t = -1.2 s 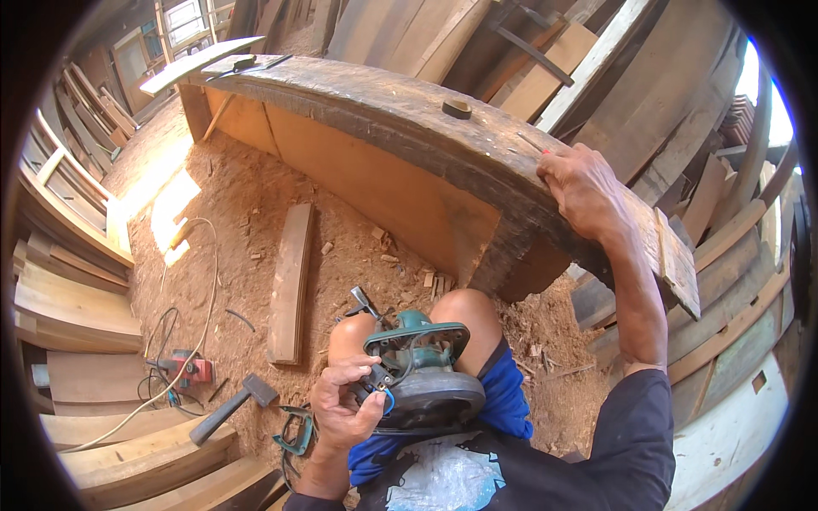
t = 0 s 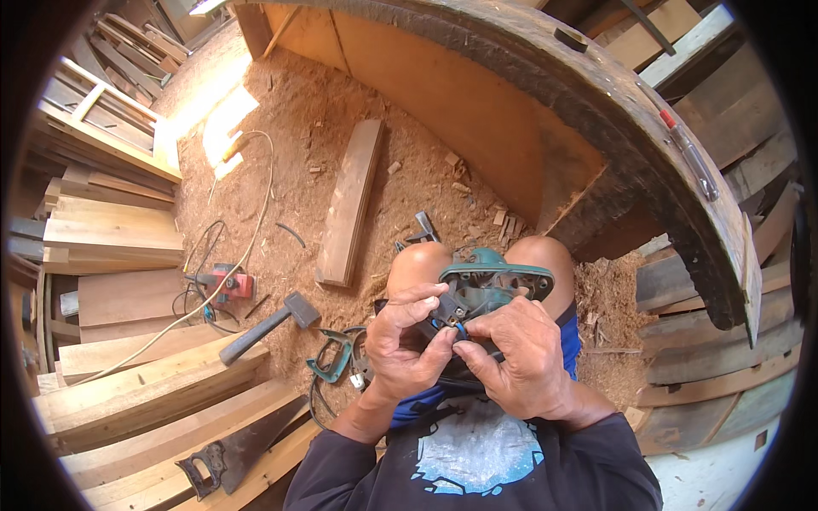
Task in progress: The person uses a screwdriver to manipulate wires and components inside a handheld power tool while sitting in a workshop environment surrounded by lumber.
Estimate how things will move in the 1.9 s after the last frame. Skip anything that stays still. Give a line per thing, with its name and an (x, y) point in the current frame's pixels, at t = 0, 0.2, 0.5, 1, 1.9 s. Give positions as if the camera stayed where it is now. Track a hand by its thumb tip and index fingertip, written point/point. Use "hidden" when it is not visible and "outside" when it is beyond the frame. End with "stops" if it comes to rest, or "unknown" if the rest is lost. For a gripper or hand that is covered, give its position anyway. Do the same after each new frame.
small black switch with blue wire: (449, 313) (452, 311) (450, 322) (451, 328) (461, 328)
left hand: (452, 334)/(432, 303) (440, 338)/(437, 302) (434, 337)/(435, 320) (436, 347)/(440, 315) (451, 351)/(453, 317)
right hand: (466, 348)/(476, 332) (472, 340)/(478, 333) (473, 344)/(478, 336) (476, 347)/(481, 336) (483, 343)/(487, 333)

